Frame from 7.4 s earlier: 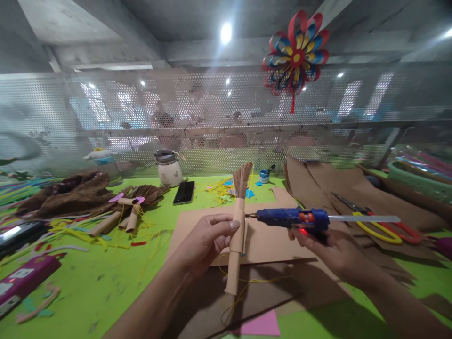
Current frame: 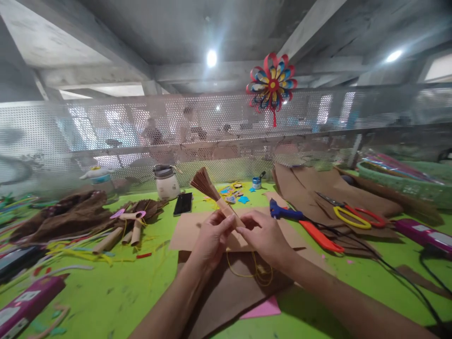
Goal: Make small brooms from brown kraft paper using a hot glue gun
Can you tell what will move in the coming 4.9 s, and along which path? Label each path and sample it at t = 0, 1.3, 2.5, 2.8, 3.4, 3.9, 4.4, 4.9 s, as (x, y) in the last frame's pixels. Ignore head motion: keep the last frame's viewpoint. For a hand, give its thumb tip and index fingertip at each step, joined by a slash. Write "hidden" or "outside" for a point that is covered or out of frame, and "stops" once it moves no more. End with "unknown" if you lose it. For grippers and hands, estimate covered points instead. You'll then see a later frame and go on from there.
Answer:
small kraft paper broom with yellow string: (225, 208) (231, 213) (234, 215) (234, 216) (233, 219) (237, 218) (232, 225) (233, 232)
left hand: (236, 217)/(233, 212) (241, 221)/(237, 210) (239, 218)/(239, 213) (242, 220)/(240, 217) (240, 221)/(240, 220) (242, 219)/(238, 213) (240, 228)/(235, 226) (242, 231)/(234, 231)
right hand: (237, 229)/(237, 226) (245, 232)/(243, 229) (243, 236)/(240, 232) (240, 237)/(238, 234) (237, 238)/(238, 237) (240, 236)/(241, 235) (238, 246)/(239, 242) (238, 250)/(242, 249)

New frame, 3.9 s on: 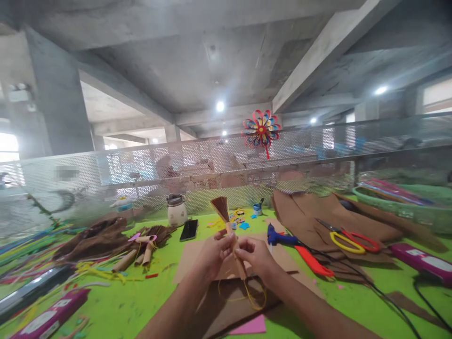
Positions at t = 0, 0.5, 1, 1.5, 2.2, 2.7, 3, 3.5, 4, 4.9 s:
small kraft paper broom with yellow string: (232, 236) (228, 243) (228, 248) (228, 247) (227, 245) (228, 247) stops
left hand: (235, 237)/(234, 233) (234, 245)/(231, 245) (235, 247)/(230, 249) (235, 247)/(230, 248) (233, 247)/(230, 246) (234, 249)/(232, 248) (235, 249)/(233, 249) (235, 249)/(232, 249) (235, 248)/(234, 248) (238, 251)/(236, 250)
right hand: (233, 251)/(236, 252) (231, 259)/(234, 259) (230, 263)/(236, 265) (230, 262)/(237, 266) (229, 263)/(236, 274) (230, 266)/(235, 271) (232, 266)/(238, 271) (232, 264)/(238, 271) (233, 263)/(240, 272) (232, 261)/(231, 266)

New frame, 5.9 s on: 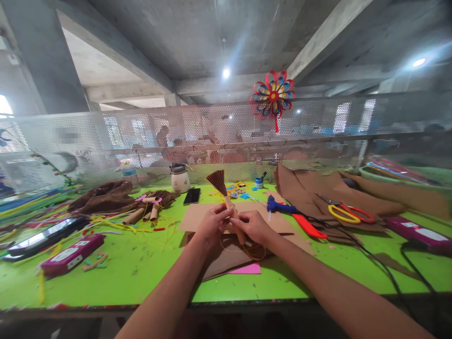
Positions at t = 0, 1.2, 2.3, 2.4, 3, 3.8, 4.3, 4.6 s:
right hand: (230, 220)/(233, 229) (231, 218)/(236, 229) (230, 219)/(240, 228) (230, 219)/(241, 229) (230, 219)/(239, 230) (230, 219)/(239, 230) (230, 220)/(244, 232) (230, 221)/(243, 234)

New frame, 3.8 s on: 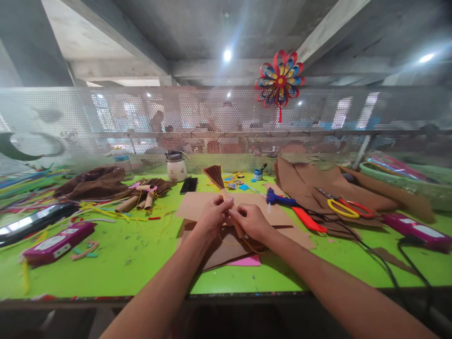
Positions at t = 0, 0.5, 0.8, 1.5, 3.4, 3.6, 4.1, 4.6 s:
small kraft paper broom with yellow string: (227, 200) (225, 203) (225, 202) (225, 202) (176, 205) stops
right hand: (229, 211)/(238, 222) (229, 212)/(243, 225) (229, 213)/(242, 226) (228, 214)/(236, 227) (233, 207)/(238, 216) (231, 201)/(242, 215) (346, 194)/(349, 200) unknown

